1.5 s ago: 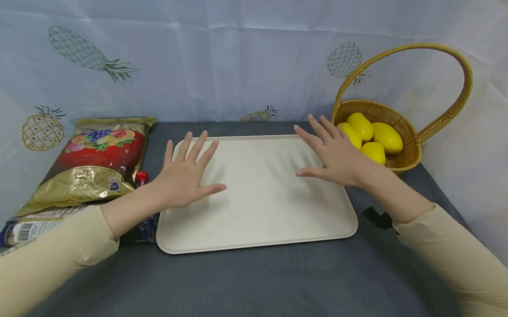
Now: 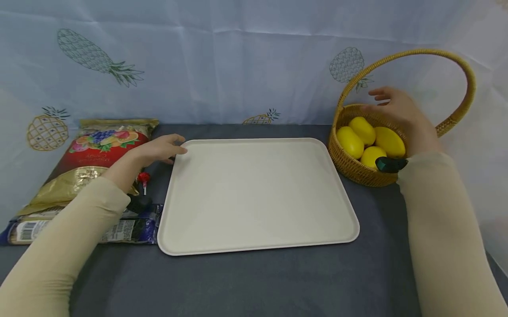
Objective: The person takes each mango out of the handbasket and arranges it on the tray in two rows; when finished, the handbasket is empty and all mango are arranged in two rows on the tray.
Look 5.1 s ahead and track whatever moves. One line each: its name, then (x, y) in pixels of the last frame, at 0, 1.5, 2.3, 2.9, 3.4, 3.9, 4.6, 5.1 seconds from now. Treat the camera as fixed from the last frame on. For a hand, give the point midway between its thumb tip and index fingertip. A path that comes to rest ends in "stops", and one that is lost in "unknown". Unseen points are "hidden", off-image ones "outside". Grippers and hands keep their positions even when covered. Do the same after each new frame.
yellow mango: (363, 129) (361, 130) (366, 122) (372, 113) (347, 118) (311, 128) (268, 146) (247, 151)
left hand: (182, 144) (178, 154) stops
right hand: (370, 95) (360, 123) (367, 111) (373, 104) (347, 110) (308, 120) (262, 139) (240, 143)

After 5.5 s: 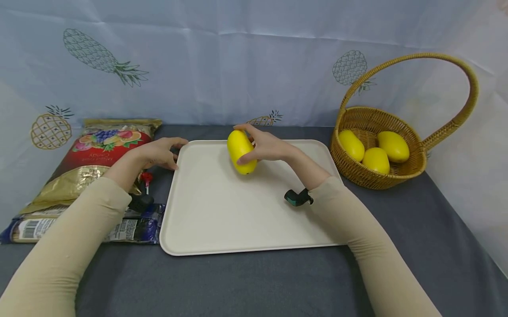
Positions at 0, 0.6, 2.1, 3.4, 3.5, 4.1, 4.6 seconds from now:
yellow mango: (242, 152) (233, 155) stops
right hand: (234, 144) (226, 146) (227, 144) (286, 104) (293, 102) (354, 90) (374, 96)

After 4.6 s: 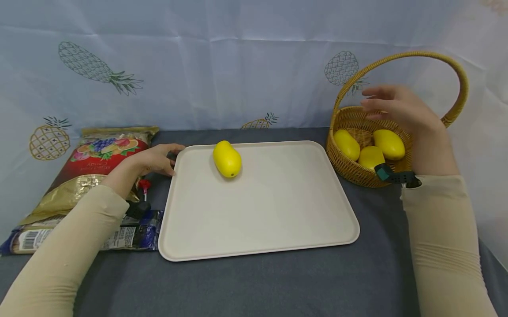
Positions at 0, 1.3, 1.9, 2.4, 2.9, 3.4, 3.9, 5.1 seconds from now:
yellow mango: (389, 144) (389, 144) (389, 144) (386, 144) (384, 143) (383, 143) (384, 125) (339, 129)
right hand: (366, 95) (389, 108) (385, 118) (381, 129) (379, 133) (378, 132) (381, 111) (335, 120)

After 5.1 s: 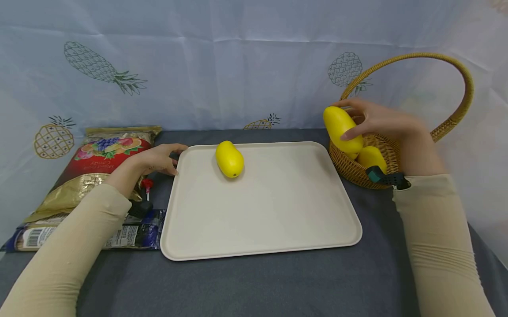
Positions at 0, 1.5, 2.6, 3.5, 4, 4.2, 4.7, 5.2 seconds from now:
yellow mango: (343, 129) (285, 148) (268, 155) (267, 157) (266, 157) stops
right hand: (339, 121) (278, 140) (259, 146) (257, 148) (257, 146) (258, 146) (265, 138) (284, 124)

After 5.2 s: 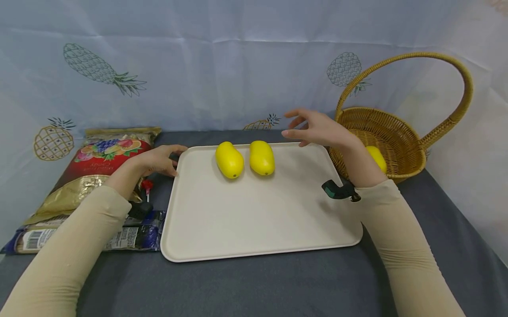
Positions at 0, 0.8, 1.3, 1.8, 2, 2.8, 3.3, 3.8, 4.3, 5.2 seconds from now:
yellow mango: (347, 145) (347, 145) (347, 145) (347, 145) (347, 145) (347, 145) (347, 145) (348, 145) (349, 146) (356, 135)
right hand: (284, 124) (334, 104) (359, 102) (357, 106) (352, 111) (352, 120) (350, 128) (346, 134) (346, 138) (355, 127)

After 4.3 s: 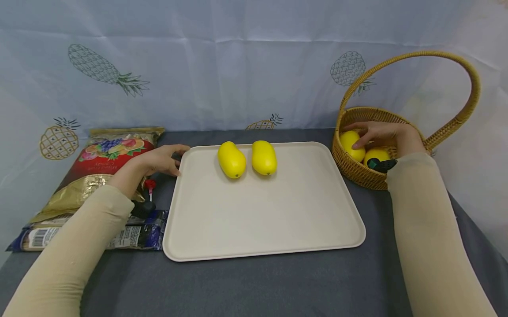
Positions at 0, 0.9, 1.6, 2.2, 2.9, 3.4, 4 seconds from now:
yellow mango: (352, 146) (360, 135) (350, 133) (303, 153) (273, 172) (257, 184) (247, 200)
right hand: (349, 139) (358, 127) (351, 123) (301, 145) (267, 165) (250, 178) (239, 193)

